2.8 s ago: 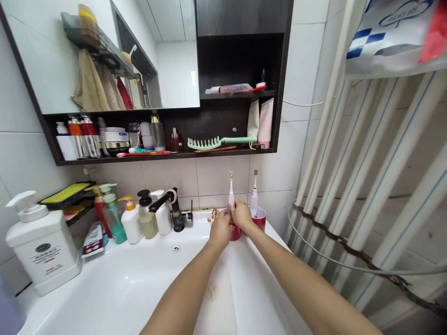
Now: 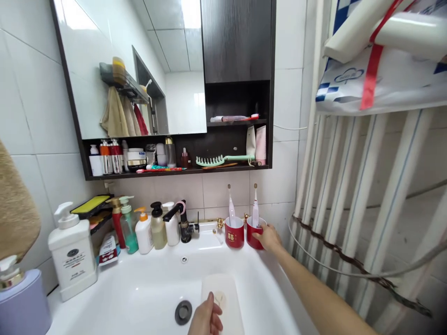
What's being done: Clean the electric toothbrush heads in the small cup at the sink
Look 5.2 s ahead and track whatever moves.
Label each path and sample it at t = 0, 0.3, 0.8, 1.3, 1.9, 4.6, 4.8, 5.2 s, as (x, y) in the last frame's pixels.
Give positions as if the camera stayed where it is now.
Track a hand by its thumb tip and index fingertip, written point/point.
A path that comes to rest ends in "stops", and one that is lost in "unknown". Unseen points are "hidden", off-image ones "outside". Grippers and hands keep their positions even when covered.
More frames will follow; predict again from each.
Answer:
red cup with gold handle: (256, 234) (266, 245) (228, 315) (219, 304) (219, 310) stops
Hello Kitty electric toothbrush handle: (255, 213) (264, 222) (223, 268) (197, 320) outside hidden outside outside
white toothbrush head with yellow tip: (256, 191) (262, 193) (220, 223) (178, 225) (209, 263) (232, 261) (229, 277) (229, 278)
left hand: (210, 290)/(219, 317) (218, 292)/(221, 308) (229, 271)/(228, 267) (193, 275)/(197, 274) outside unknown
right hand: (256, 232)/(257, 228) (265, 248)/(268, 248) (230, 319)/(231, 314) (223, 315)/(222, 313) (217, 295)/(210, 308) (225, 268)/(223, 275) (228, 282)/(228, 294) (226, 286)/(229, 302)

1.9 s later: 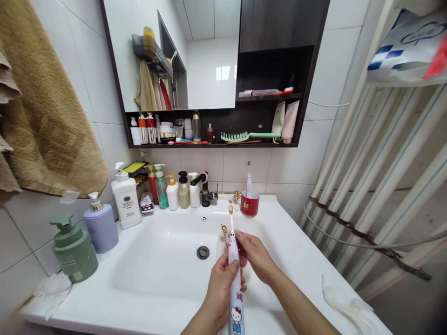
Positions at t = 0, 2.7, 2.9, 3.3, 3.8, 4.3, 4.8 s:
Hello Kitty electric toothbrush handle: (235, 282) hidden (245, 278) (245, 284) stops
white toothbrush head with yellow tip: (231, 216) (249, 218) (248, 228) stops
right hand: (239, 233)/(232, 241) (244, 220)/(243, 225) (247, 227)/(247, 235) (246, 230)/(247, 240) (244, 232)/(245, 241) (248, 230)/(241, 238) (246, 232)/(244, 242)

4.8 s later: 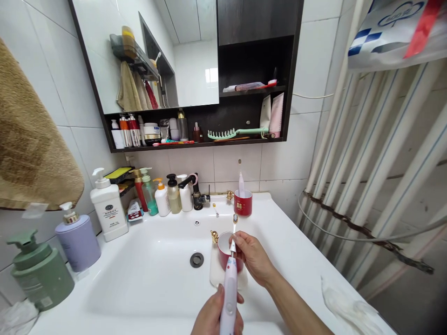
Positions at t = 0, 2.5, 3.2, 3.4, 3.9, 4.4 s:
left hand: (218, 280)/(243, 303) (227, 289)/(246, 310) stops

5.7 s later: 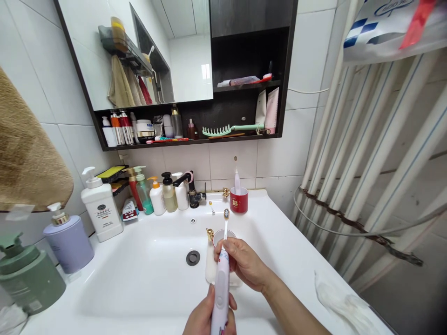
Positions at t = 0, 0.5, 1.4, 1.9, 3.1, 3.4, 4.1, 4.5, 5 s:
Hello Kitty electric toothbrush handle: (222, 291) (218, 299) (225, 312) (230, 309) (221, 313) (224, 311) (244, 296) (224, 303) (221, 294)
white toothbrush head with yellow tip: (226, 224) (219, 224) (227, 222) (239, 220) (223, 220) (225, 218) (232, 203) (210, 220) (208, 219)
left hand: (211, 281)/(236, 307) (209, 275)/(231, 294) (214, 307)/(240, 329) (214, 299)/(245, 331) (206, 289)/(237, 328) (206, 288)/outside (203, 269)/(211, 276) (212, 245)/(221, 248) (212, 241)/(221, 243)
right hand: (223, 240)/(218, 255) (217, 253)/(211, 258) (227, 243)/(219, 253) (237, 235)/(228, 247) (227, 250)/(217, 263) (227, 252)/(218, 266) (234, 267)/(227, 277) (218, 287)/(213, 301) (219, 288)/(214, 298)

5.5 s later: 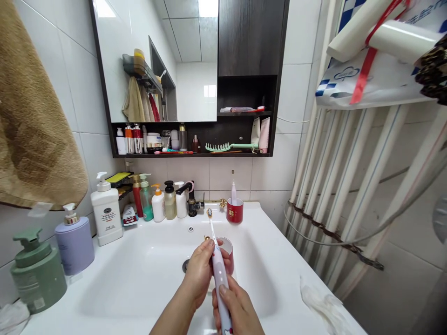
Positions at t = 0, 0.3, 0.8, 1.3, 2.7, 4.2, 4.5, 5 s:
red cup with gold handle: (226, 255) (226, 255) (226, 255) (226, 255) (226, 255) (222, 263) (231, 257) (264, 231)
Hello Kitty electric toothbrush handle: (221, 286) (223, 286) (220, 289) (220, 289) (216, 291) (220, 240) (232, 234) (267, 208)
white toothbrush head with yellow tip: (211, 222) (212, 222) (211, 222) (211, 223) (203, 226) (219, 217) (232, 204) (270, 184)
left hand: (217, 240)/(221, 243) (217, 240)/(222, 244) (217, 239)/(222, 244) (218, 239)/(221, 244) (208, 242)/(216, 250) (219, 266)/(220, 260) (228, 261)/(231, 256) (265, 228)/(262, 220)
right hand: (219, 280)/(215, 289) (220, 281)/(215, 290) (219, 283)/(212, 286) (219, 284)/(212, 295) (215, 289)/(210, 299) (221, 238)/(218, 239) (232, 234)/(229, 236) (263, 210)/(261, 212)

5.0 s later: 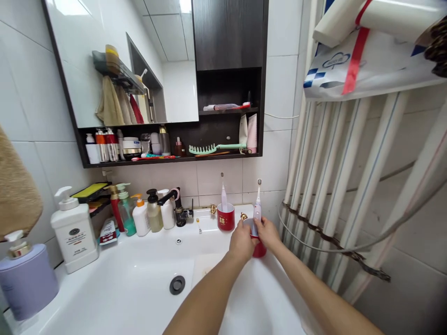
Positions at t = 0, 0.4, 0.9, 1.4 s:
red cup with gold handle and gold emblem: (226, 218) (226, 218) (229, 218) (221, 275)
red cup with gold handle: (256, 242) (251, 222) (246, 217) (246, 217)
pale pink electric toothbrush: (224, 198) (224, 198) (226, 199) (210, 239)
Hello Kitty electric toothbrush handle: (257, 217) (253, 200) (246, 196) (242, 198)
white toothbrush head with yellow tip: (259, 189) (255, 181) (246, 178) (242, 179)
left hand: (256, 240)/(253, 230) (248, 217)/(250, 213) (226, 219)/(229, 216) (213, 274)/(218, 255)
right hand: (254, 218)/(252, 220) (250, 204)/(249, 207) (246, 197)/(248, 197) (207, 241)/(207, 240)

